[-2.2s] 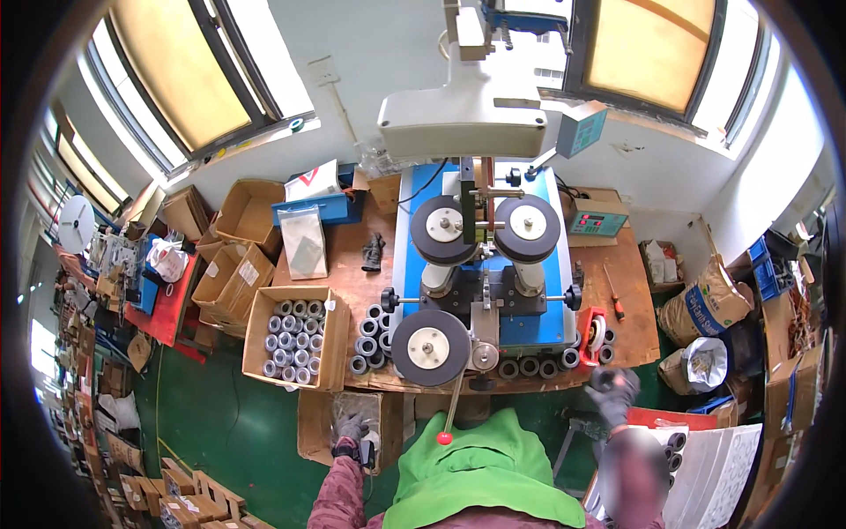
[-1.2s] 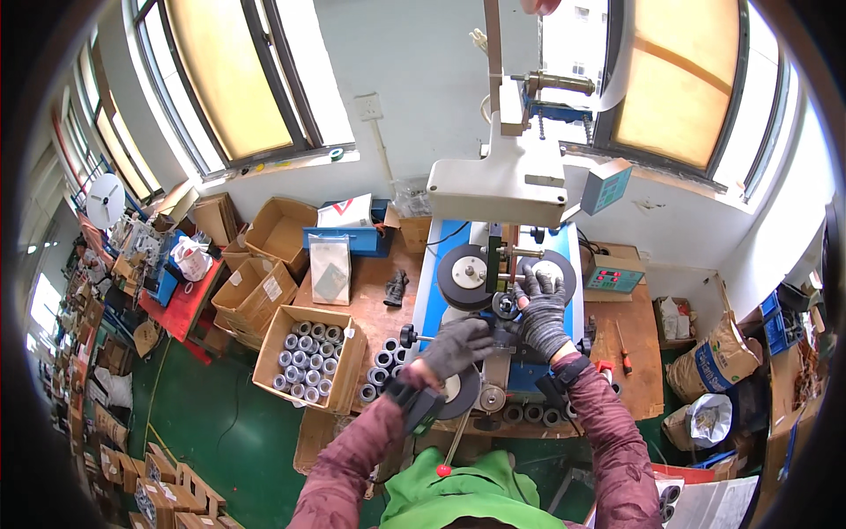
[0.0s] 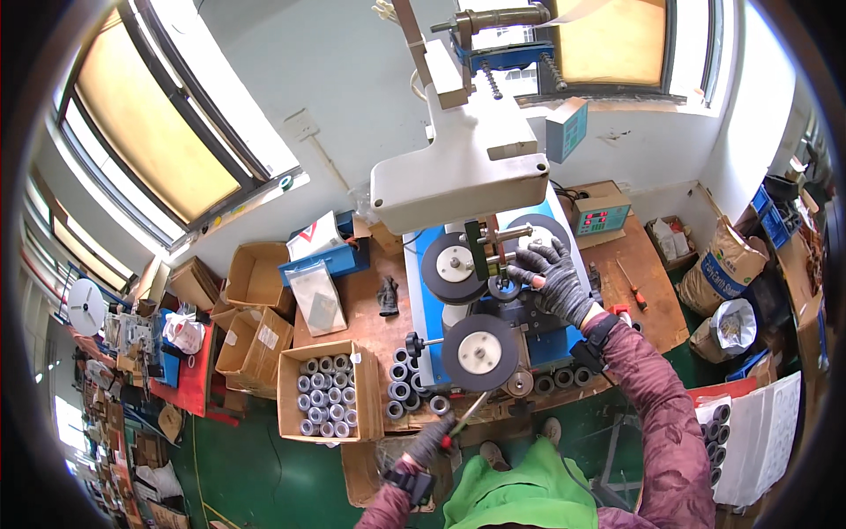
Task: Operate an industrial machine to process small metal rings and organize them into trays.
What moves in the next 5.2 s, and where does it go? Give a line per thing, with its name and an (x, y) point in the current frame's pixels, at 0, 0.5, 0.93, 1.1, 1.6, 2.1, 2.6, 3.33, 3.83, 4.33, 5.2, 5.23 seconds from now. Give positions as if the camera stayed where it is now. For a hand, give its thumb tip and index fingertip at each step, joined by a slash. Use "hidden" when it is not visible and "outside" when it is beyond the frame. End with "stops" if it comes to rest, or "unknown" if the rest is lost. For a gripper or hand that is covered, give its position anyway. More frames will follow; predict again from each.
roller swing arm with red-knobbed lever: (471, 413) (462, 378) (466, 376) (465, 373) (463, 380) stops
clear film strip feeding from reel: hidden hidden hidden hidden (547, 27) (494, 187) (493, 312) (469, 290) (468, 284) (464, 277) (463, 288) (459, 287)
left hand: (450, 415)/(460, 429) (448, 372)/(445, 372) (443, 361)/(440, 360) (445, 358)/(442, 356) (423, 365)/(413, 351) (412, 371)/(410, 361) (528, 390)/(528, 384) (503, 324)/(500, 312) (500, 331)/(499, 314) (498, 311)/(497, 296) stops
right hand: (527, 291)/(512, 272) (533, 288)/(528, 254) (652, 339)/(654, 324) (654, 347)/(656, 336) (538, 143)/(528, 123) (516, 240)/(515, 235) (528, 395)/(529, 387) unknown

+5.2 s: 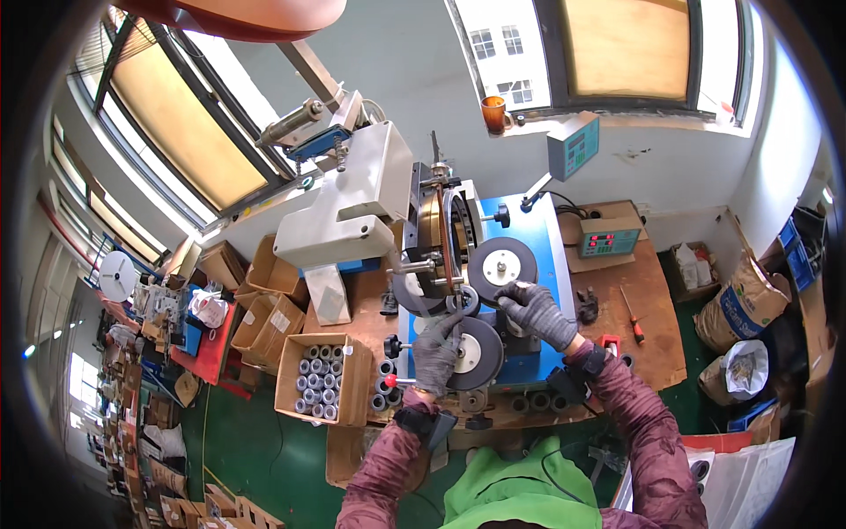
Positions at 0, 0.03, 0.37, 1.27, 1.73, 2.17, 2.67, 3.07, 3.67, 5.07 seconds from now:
clear film strip feeding from reel: (426, 302) (423, 300) (420, 294) (415, 309) (476, 286) hidden hidden hidden hidden hidden
left hand: (458, 328)/(460, 316) (457, 326)/(459, 315) (457, 317)/(456, 307) (562, 406)/(561, 396) (510, 424)/(509, 421) (485, 456)/(487, 456) (403, 486)/(406, 487) (408, 467)/(412, 467) (413, 442)/(418, 443) (412, 474)/(415, 474)
right hand: (505, 302)/(501, 299) (500, 299)/(497, 295) (470, 282)/(467, 281) (471, 279)/(468, 273) (487, 275)/(483, 265) (502, 273)/(498, 267) (476, 280)/(478, 269) stops

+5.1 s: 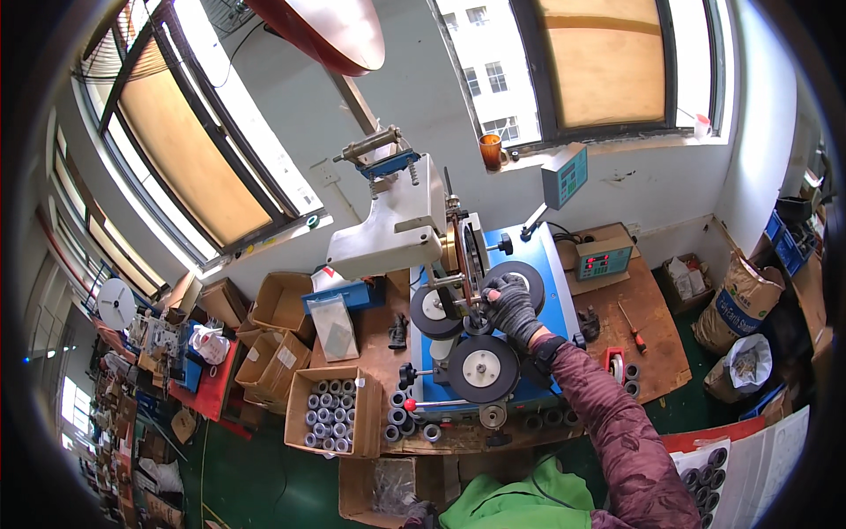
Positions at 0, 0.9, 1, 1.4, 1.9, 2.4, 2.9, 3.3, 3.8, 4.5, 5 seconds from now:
silvery tape-wrapped ring: (431, 432) (431, 432) (431, 432) (431, 432) (439, 446) (386, 515) (325, 517) (302, 522) (295, 516) outside (334, 527)
small dark snips: hidden (453, 443) (454, 466) (479, 479) (481, 478) (393, 526) outside (292, 503) (295, 501) (356, 517) (334, 524)
left hand: (427, 504)/(429, 503) (445, 476)/(449, 468) (464, 473)/(469, 462) (444, 457)/(440, 443) (450, 453)/(447, 444) (403, 513)/(388, 501) (337, 514)/(331, 503) (311, 522)/(310, 503) (306, 517)/(314, 512) outside (340, 528)/(346, 525)
right hand: (484, 308)/(485, 297) (497, 457)/(489, 444) (486, 477)/(479, 464) (515, 493)/(511, 497) (514, 487)/(523, 491) (429, 518)/outside (332, 528)/(330, 523) (316, 500)/(315, 504) (313, 503)/(320, 505) (377, 515)/(385, 517) (360, 520)/outside

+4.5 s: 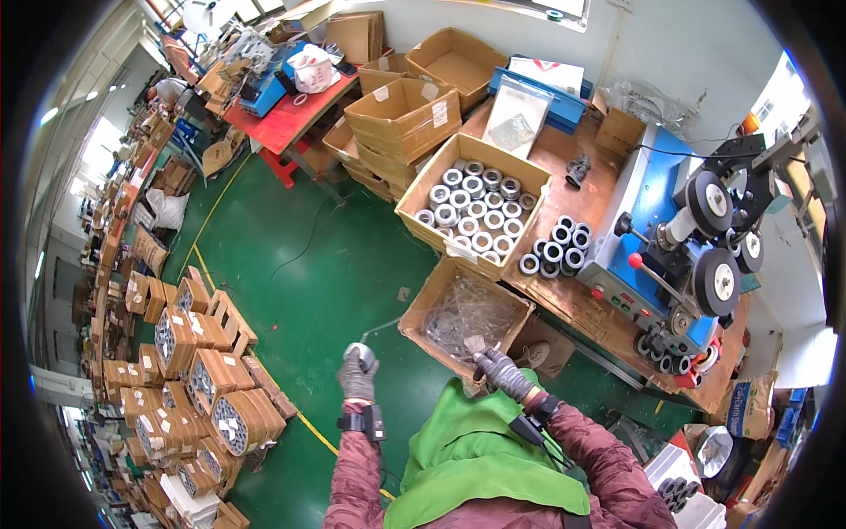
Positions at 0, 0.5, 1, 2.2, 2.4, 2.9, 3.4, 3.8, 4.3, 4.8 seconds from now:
silvery tape-wrapped ring: (357, 353) (425, 355) (430, 361) (601, 361) (601, 362) (624, 361) (618, 364) (614, 366) (635, 369) (661, 366)
small dark snips: (481, 357) (461, 360) (472, 357) (634, 335) stops
left hand: (354, 349)/(355, 349) (419, 354)/(423, 352) (427, 363)/(430, 357) (587, 358)/(579, 348) (587, 360)/(579, 350) (610, 359)/(602, 354) (605, 362)/(596, 358) (599, 362)/(592, 358) (619, 369)/(614, 362) (643, 375)/(640, 366)
right hand: (477, 357)/(476, 360) (462, 357)/(456, 371) (470, 349)/(467, 359) (681, 374)/(687, 377) (679, 369)/(683, 376) (674, 392)/(671, 391) (675, 379)/(663, 389) (669, 386)/(664, 388) (662, 403)/(659, 407) (660, 387)/(659, 385)

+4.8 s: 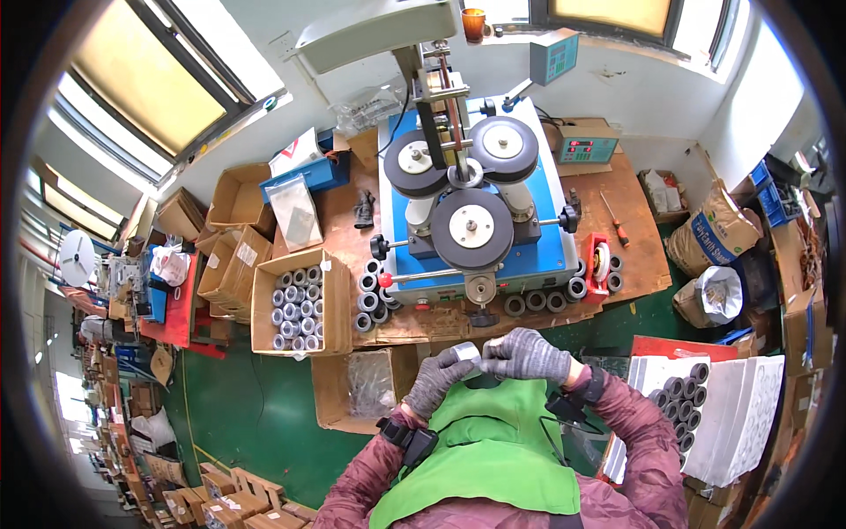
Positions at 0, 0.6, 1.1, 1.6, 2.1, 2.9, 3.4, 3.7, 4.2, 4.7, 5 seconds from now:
silvery tape-wrapped ring: (465, 354) (457, 371) (487, 354) (494, 335) (498, 329) (506, 337) (480, 351) (478, 360) (486, 358) (484, 359) (493, 348)
left hand: (469, 366)/(472, 354) (454, 383)/(460, 368) (486, 383)/(476, 352) (487, 356)/(479, 351) (488, 360)/(480, 324) (509, 351)/(505, 342) (487, 359)/(480, 354) (483, 368)/(475, 362) (492, 365)/(483, 359) (489, 366)/(481, 361) (497, 363)/(486, 347)
right hand: (485, 371)/(494, 364) (482, 365)/(484, 340) (473, 358)/(480, 328) (495, 335)/(503, 318) (498, 334)/(498, 322) (516, 338)/(511, 323) (593, 295)/(602, 287) (591, 291)/(603, 286) (587, 303)/(597, 305) (579, 313)/(576, 316) (568, 332)/(575, 326)

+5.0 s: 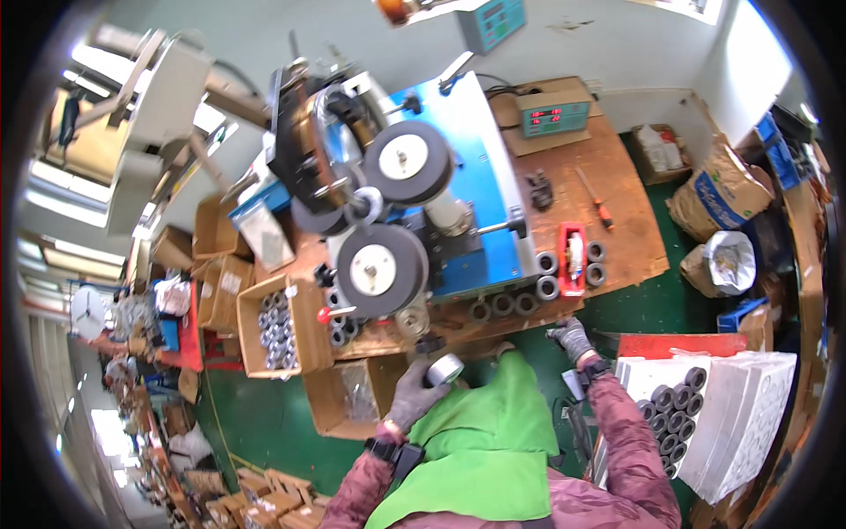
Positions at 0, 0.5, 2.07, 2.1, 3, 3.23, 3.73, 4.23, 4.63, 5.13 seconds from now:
left hand: (448, 386)/(439, 369) (447, 396)/(444, 374) (347, 323)/(345, 326) (337, 333)/(335, 335) (551, 411)/(553, 399) (575, 440)/(580, 429) (586, 463)/(591, 456) (561, 480)/(565, 475) (532, 484)/(536, 480) (519, 511)/(524, 508)
right hand: (547, 332)/(557, 323) (462, 379)/(471, 358) (573, 463)/(578, 450) (562, 456)/(567, 444) (519, 505)/(513, 505) (495, 508)/(490, 504) (436, 493)/(432, 488) (401, 476)/(400, 475) (389, 495)/(387, 492) (381, 508)/(380, 504)

